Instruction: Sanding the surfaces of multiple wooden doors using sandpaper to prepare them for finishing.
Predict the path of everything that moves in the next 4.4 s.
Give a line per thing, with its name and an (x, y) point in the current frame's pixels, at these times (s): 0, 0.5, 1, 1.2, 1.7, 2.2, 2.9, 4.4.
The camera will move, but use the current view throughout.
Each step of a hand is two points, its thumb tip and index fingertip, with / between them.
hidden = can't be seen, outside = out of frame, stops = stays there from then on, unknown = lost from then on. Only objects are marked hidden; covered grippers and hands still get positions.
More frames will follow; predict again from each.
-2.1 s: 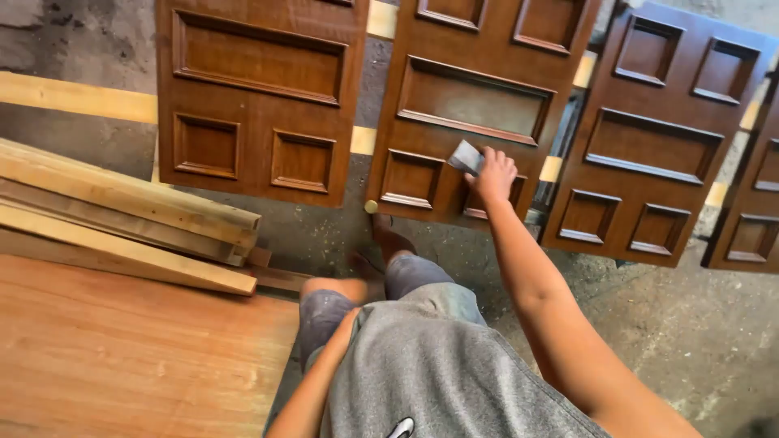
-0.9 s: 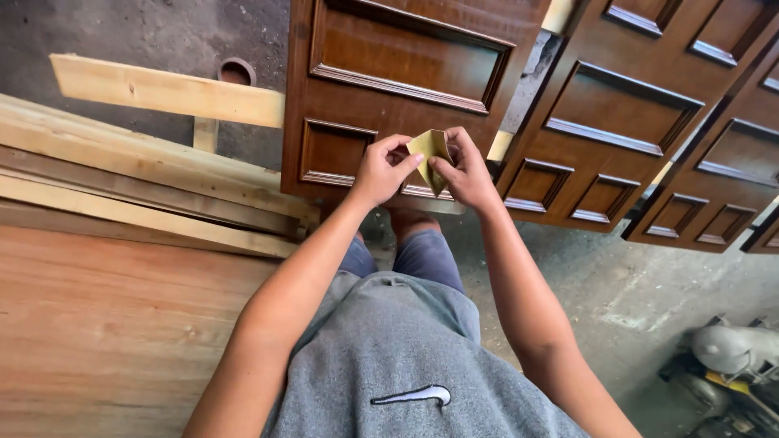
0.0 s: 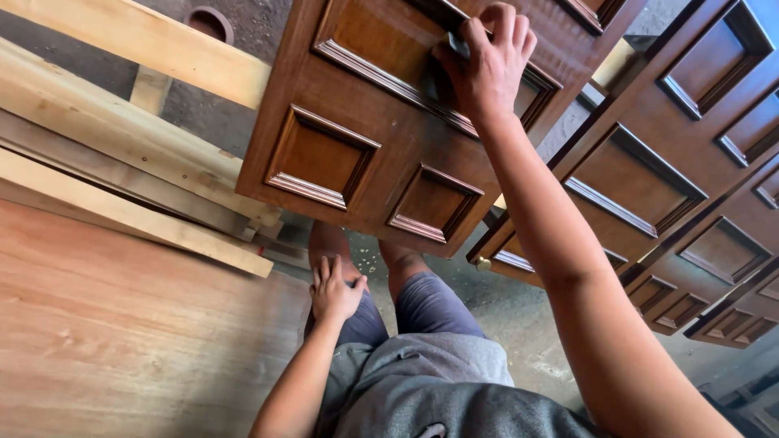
folded gray and yellow sandpaper: (460, 46) (458, 38) (418, 28) (417, 3) outside (411, 23) (474, 92) (461, 85)
left hand: (363, 277)/(337, 256) (359, 273)/(337, 256) (355, 267)/(336, 248) (355, 266)/(335, 247) (350, 261)/(338, 248) (350, 260)/(336, 249) (345, 256)/(335, 246) (459, 95)/(462, 71)
right hand: (437, 48)/(466, 38) (436, 40)/(476, 18) (399, 27)/(437, 7) (395, 6)/outside outside (388, 16)/(421, 4) (467, 77)/(486, 73) (407, 315)/(405, 313)

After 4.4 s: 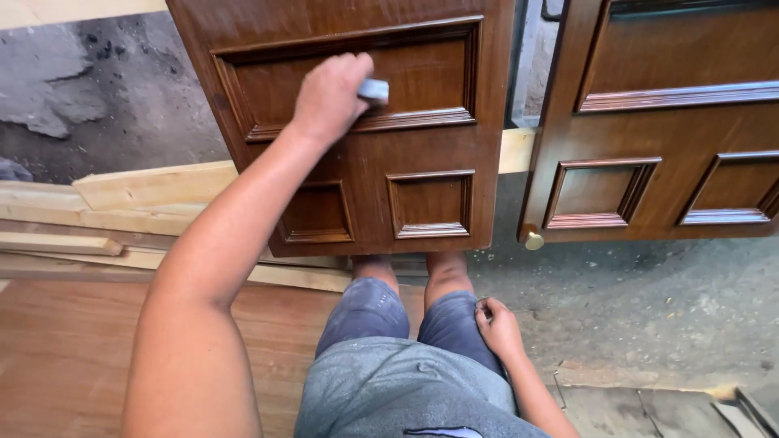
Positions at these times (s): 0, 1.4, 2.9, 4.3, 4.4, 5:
folded gray and yellow sandpaper: (371, 90) (424, 91) (315, 146) (373, 85) (322, 92) (339, 95)
left hand: (380, 97)/(360, 80) (417, 70)/(410, 75) (305, 133)/(287, 121) (432, 293)/(415, 275) (435, 289)/(418, 271) (433, 286)/(421, 273)
right hand: (479, 312)/(478, 310) (444, 305)/(446, 309) (464, 304)/(462, 273) (387, 101)/(352, 84) (339, 107)/(302, 91) (355, 107)/(324, 88)

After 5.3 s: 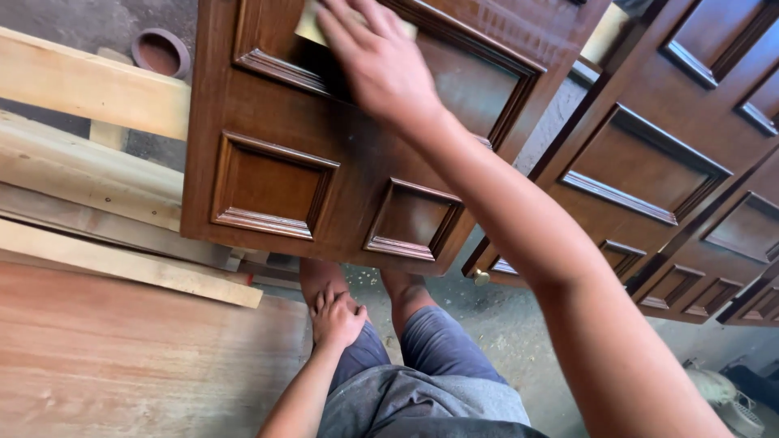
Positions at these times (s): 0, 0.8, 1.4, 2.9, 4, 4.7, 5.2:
folded gray and yellow sandpaper: (341, 24) (446, 77) (372, 63) (394, 77) (457, 137) (470, 78) (476, 79)
left hand: (362, 306)/(348, 294) (363, 306)/(351, 296) (364, 304)/(352, 296) (354, 302)/(343, 293) (466, 143)/(467, 130) (467, 96)/(508, 77) (479, 93)/(513, 77)
right hand: (341, 55)/(319, 9) (448, 94)/(429, 60) (372, 85)/(345, 56) (387, 91)/(363, 70) (446, 172)/(451, 165) (416, 327)/(412, 327) (415, 325)/(411, 325)

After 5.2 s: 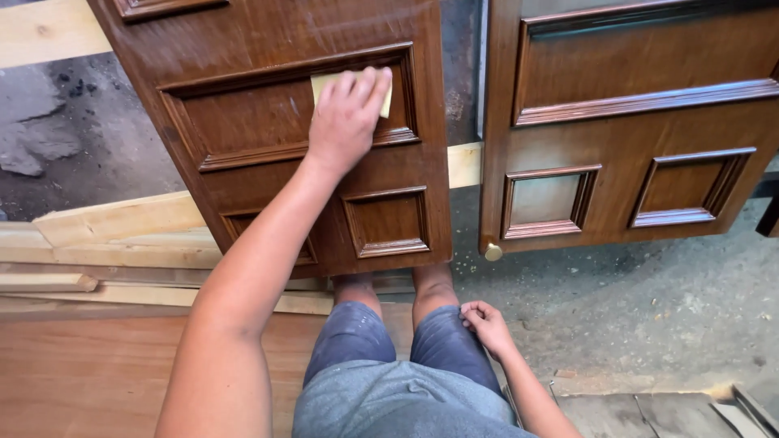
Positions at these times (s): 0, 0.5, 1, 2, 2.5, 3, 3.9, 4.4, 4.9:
folded gray and yellow sandpaper: (349, 94) (359, 107) (361, 99) (249, 175) (221, 234) (324, 294) (256, 247) (246, 248) (248, 247)
left hand: (363, 101)/(383, 71) (375, 117)/(393, 85) (380, 107)/(394, 74) (244, 164)/(237, 165) (220, 231)/(203, 224) (329, 286)/(342, 299) (389, 319)/(403, 318) stops
right hand: (466, 312)/(461, 312) (449, 311)/(444, 310) (448, 307)/(444, 307) (441, 303)/(438, 306) (373, 324)/(380, 304) (302, 313)/(311, 297) (268, 254)/(244, 237) (261, 252)/(234, 241) (264, 250)/(237, 240)

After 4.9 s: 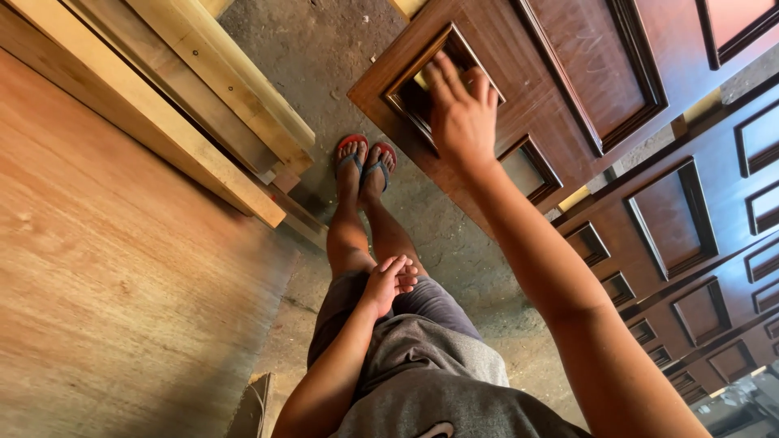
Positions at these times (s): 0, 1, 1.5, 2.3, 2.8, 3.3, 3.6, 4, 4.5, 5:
folded gray and yellow sandpaper: (430, 79) (446, 90) (436, 156) (446, 114) (443, 116) (454, 116) (443, 118) (476, 102) (456, 168) (460, 87)
left hand: (404, 257)/(409, 263) (416, 256)/(420, 262) (416, 205)/(417, 189) (446, 115)/(465, 108) (436, 112)/(465, 112) (449, 122)/(474, 115) (438, 127)/(459, 123) (472, 109)/(489, 116) (417, 221)/(409, 194) (376, 279)/(365, 254)
right hand: (441, 99)/(428, 62) (458, 116)/(449, 83) (443, 162)/(449, 169) (403, 281)/(403, 282) (400, 285)/(401, 286) (400, 282)/(401, 284) (399, 282)/(401, 285) (405, 287)/(405, 275) (458, 183)/(457, 163) (447, 104)/(472, 108)

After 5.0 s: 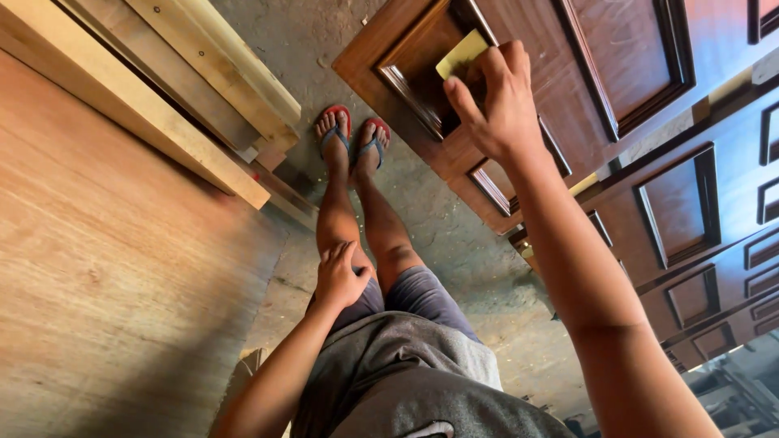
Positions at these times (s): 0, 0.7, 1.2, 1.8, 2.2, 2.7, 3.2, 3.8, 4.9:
folded gray and yellow sandpaper: (464, 58) (471, 55) (446, 76) (441, 57) (431, 52) (448, 58) (467, 80) (462, 98) (472, 82)
left hand: (366, 267)/(354, 241) (370, 258)/(351, 222) (375, 258)/(355, 223) (380, 256)/(356, 222) (377, 255)/(354, 222) (372, 254)/(351, 223) (370, 255)/(352, 224) (369, 252)/(357, 221) (472, 97)/(473, 65)
right hand: (448, 80)/(476, 84) (450, 65)/(489, 51) (420, 75)/(438, 76) (421, 56)/(431, 49) (412, 55)/(420, 47) (432, 59)/(447, 62) (447, 75)/(460, 78) (440, 93)/(454, 105) (417, 272)/(418, 273)

